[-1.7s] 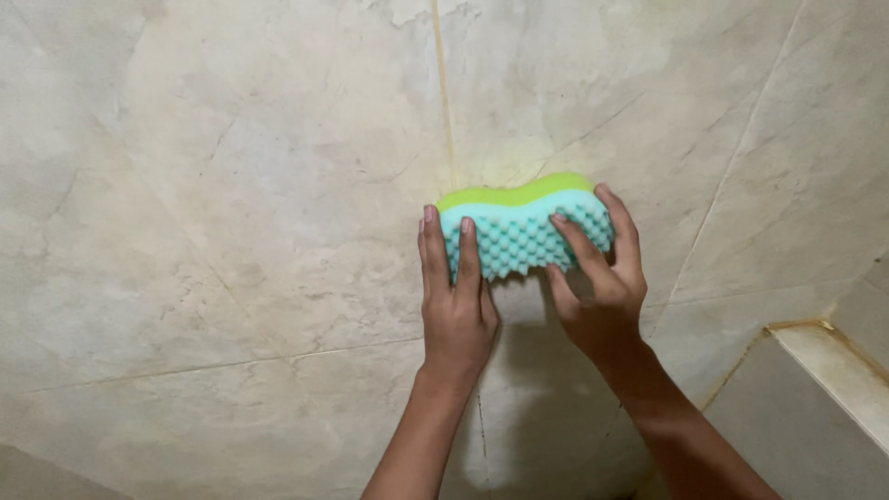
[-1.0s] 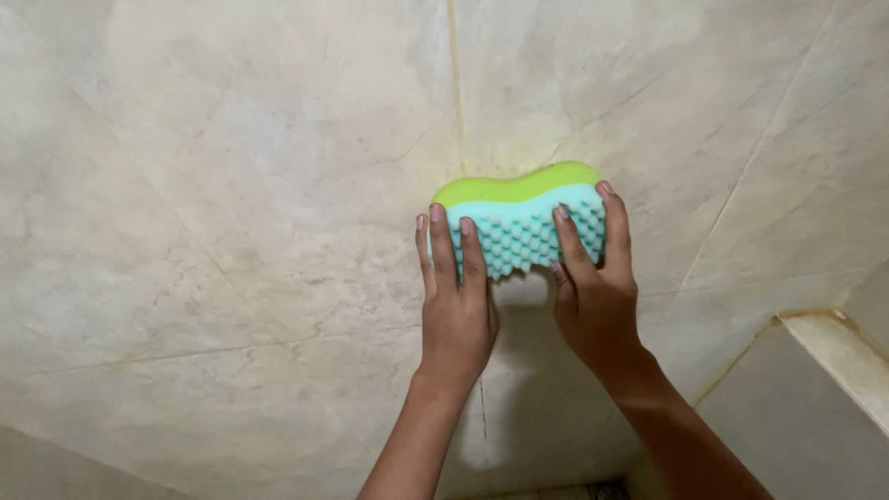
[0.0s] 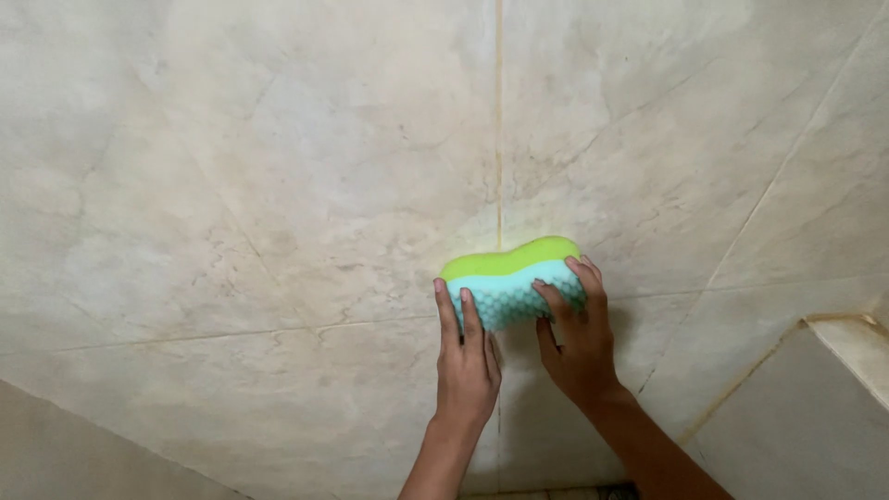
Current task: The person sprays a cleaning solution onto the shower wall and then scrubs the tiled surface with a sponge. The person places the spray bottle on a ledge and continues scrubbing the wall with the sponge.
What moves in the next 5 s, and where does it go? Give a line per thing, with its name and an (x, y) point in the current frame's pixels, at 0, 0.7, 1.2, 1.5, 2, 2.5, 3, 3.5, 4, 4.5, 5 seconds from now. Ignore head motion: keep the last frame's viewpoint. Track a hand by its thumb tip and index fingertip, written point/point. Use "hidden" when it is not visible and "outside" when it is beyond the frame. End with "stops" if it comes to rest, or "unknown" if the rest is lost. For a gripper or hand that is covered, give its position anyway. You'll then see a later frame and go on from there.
green and turquoise sponge: (513, 283) (505, 192) (501, 202) (486, 256) (474, 289) (472, 291) (475, 271) (455, 215) (437, 210) (414, 275) (418, 307)
left hand: (485, 330)/(465, 286) (463, 248)/(440, 184) (456, 252)/(459, 199) (451, 302)/(449, 261) (436, 346)/(448, 300) (442, 339)/(447, 295) (433, 311)/(434, 267) (394, 272)/(407, 210) (408, 265)/(393, 212) (386, 319)/(374, 283) (384, 343)/(376, 314)
right hand: (549, 315)/(540, 285) (549, 229)/(545, 176) (542, 248)/(537, 192) (517, 294)/(516, 254) (507, 327)/(500, 291) (504, 326)/(499, 292) (506, 301)/(502, 269) (496, 241)/(495, 203) (476, 250)/(472, 197) (447, 311)/(438, 274) (447, 340)/(442, 305)

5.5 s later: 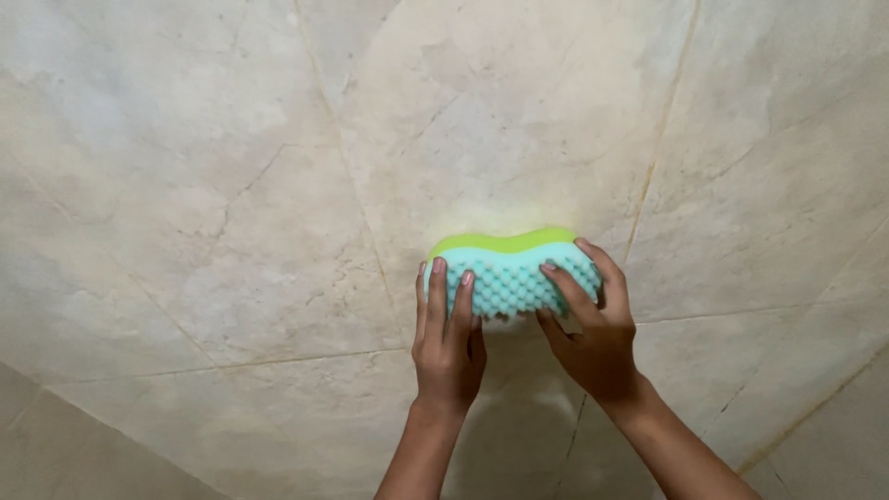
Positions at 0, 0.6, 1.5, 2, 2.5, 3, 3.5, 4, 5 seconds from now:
green and turquoise sponge: (510, 274) (506, 179) (528, 302) (504, 349) (493, 373) (453, 314) (421, 273) (420, 305) (404, 298)
left hand: (462, 306)/(469, 274) (457, 231)/(452, 154) (484, 338)/(490, 308) (468, 382)/(472, 351) (449, 405)/(457, 365) (407, 344)/(403, 312) (367, 316)/(370, 274) (378, 342)/(381, 310) (354, 332)/(351, 300)
right hand: (541, 304)/(548, 265) (539, 225)/(541, 156) (558, 340)/(560, 304) (533, 389)/(533, 352) (526, 413)/(519, 379) (485, 340)/(481, 309) (463, 310)/(459, 263) (453, 341)/(451, 307) (435, 329)/(431, 294)

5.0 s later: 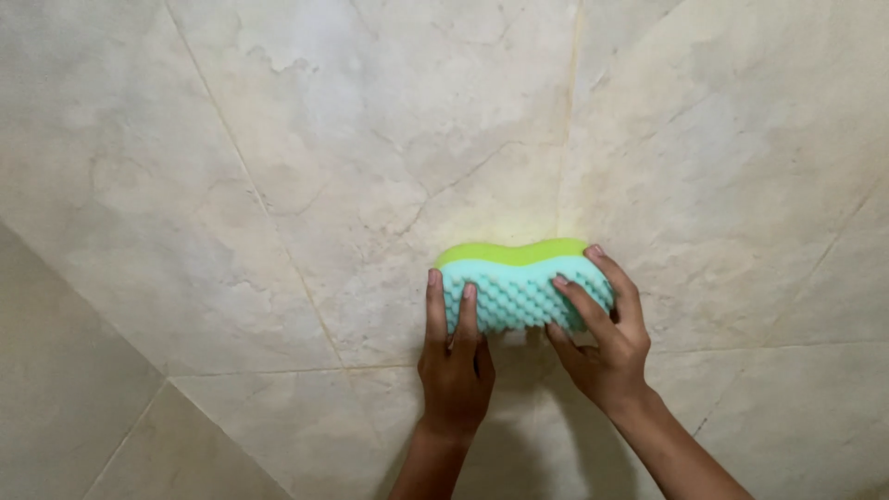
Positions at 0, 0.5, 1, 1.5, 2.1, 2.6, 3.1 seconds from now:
green and turquoise sponge: (522, 286) (516, 201) (480, 278) (470, 339) (470, 355) (468, 277) (488, 221)
left hand: (466, 323)/(471, 287) (440, 256)/(447, 191) (428, 326)/(425, 279) (431, 379)/(423, 343) (428, 390)/(427, 359) (406, 318)/(406, 277) (429, 279)/(430, 201)
right hand: (548, 320)/(558, 279) (554, 243)/(559, 178) (534, 319)/(521, 268) (509, 375)/(506, 341) (504, 385)/(502, 355) (514, 312)/(514, 265) (524, 271)/(526, 209)

